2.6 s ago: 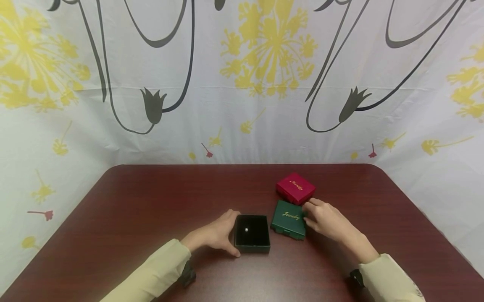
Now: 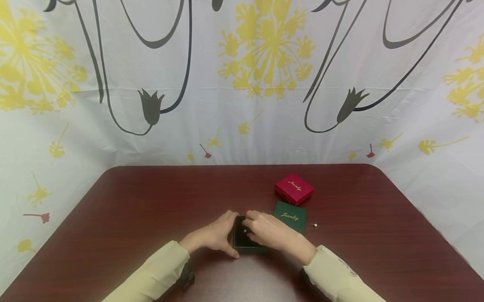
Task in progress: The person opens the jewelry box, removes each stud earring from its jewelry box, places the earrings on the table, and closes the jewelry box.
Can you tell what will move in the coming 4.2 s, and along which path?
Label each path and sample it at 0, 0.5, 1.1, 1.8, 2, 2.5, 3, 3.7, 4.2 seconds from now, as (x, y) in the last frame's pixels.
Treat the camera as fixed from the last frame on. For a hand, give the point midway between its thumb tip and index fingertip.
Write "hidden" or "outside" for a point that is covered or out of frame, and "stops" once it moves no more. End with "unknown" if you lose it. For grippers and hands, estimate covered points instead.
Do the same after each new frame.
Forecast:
pearl stud earring: (245, 231) (245, 231) (245, 231) (245, 230) (245, 230) (247, 229) (252, 222) (271, 216) (288, 215)
right hand: (250, 232) (249, 233) (250, 233) (250, 232) (249, 232) (251, 230) (257, 225) (276, 218) (294, 217)

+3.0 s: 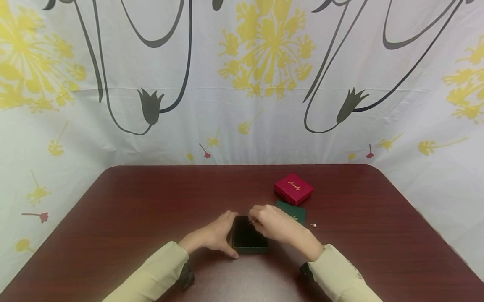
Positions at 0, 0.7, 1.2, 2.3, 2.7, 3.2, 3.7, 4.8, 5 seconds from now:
pearl stud earring: (252, 222) (271, 216) (288, 215) (311, 224) (313, 226) (312, 227) (314, 229) hidden hidden
right hand: (256, 225) (276, 219) (293, 217) (317, 222) (321, 226) (321, 229) (321, 230) (298, 219) (294, 221)

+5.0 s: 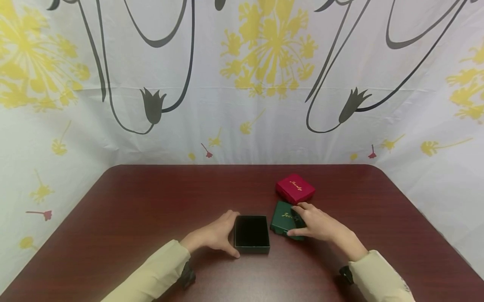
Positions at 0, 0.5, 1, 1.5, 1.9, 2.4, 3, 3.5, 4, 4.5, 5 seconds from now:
green jewelry box lid: (288, 220) (287, 219) (286, 219) (286, 220) (285, 210) (272, 217) (255, 227) (249, 229) stops
right hand: (295, 221) (292, 223) (291, 222) (291, 221) (292, 214) (278, 219) (262, 227) (255, 229) stops

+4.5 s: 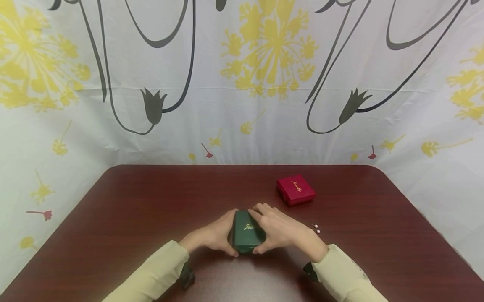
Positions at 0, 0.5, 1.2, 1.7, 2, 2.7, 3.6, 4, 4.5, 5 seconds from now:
green jewelry box base: hidden hidden (251, 250) (251, 251) (251, 251) (251, 251) (251, 250) (252, 249) (252, 246) (244, 233)
green jewelry box lid: (249, 231) (248, 231) (250, 231) (251, 232) (251, 232) (251, 232) (251, 231) (252, 231) (252, 228) (244, 217)
left hand: (245, 235) (244, 233) (250, 235) (249, 236) (249, 237) (249, 238) (249, 237) (248, 236) (247, 232) (239, 220)
right hand: (255, 232) (255, 233) (258, 234) (259, 234) (259, 234) (259, 234) (258, 235) (262, 234) (262, 231) (255, 219)

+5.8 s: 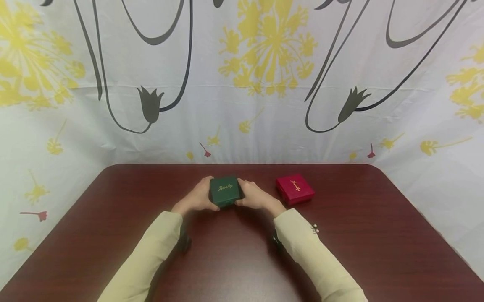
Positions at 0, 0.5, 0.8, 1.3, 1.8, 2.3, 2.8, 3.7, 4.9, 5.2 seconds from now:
green jewelry box base: (226, 203) (222, 196) stops
left hand: (222, 194) (217, 189) (215, 189) (214, 188) (216, 186) (220, 183) (235, 178) (262, 184) (284, 190) (282, 190)
right hand: (240, 191) (237, 188) (235, 187) (235, 188) (233, 189) (243, 191) (264, 192) (295, 185) (296, 190) (293, 192)

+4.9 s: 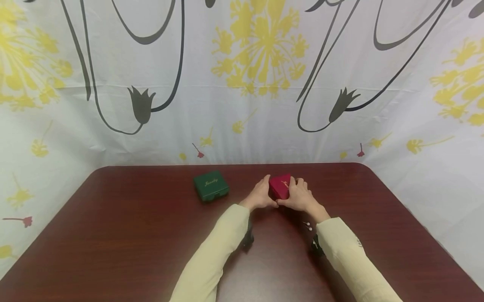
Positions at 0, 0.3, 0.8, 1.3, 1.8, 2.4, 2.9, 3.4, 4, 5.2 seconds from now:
red jewelry box: (281, 187) (279, 188) (272, 193) (263, 203) (257, 213) (248, 222) (244, 227) (243, 230) (241, 232) (238, 234)
left hand: (278, 189) (276, 190) (271, 194) (263, 200) (257, 212) (248, 222) (242, 228) (241, 232) (239, 233) (238, 235)
right hand: (289, 189) (287, 192) (279, 195) (270, 205) (263, 213) (255, 223) (252, 228) (251, 231) (246, 234) (242, 234)

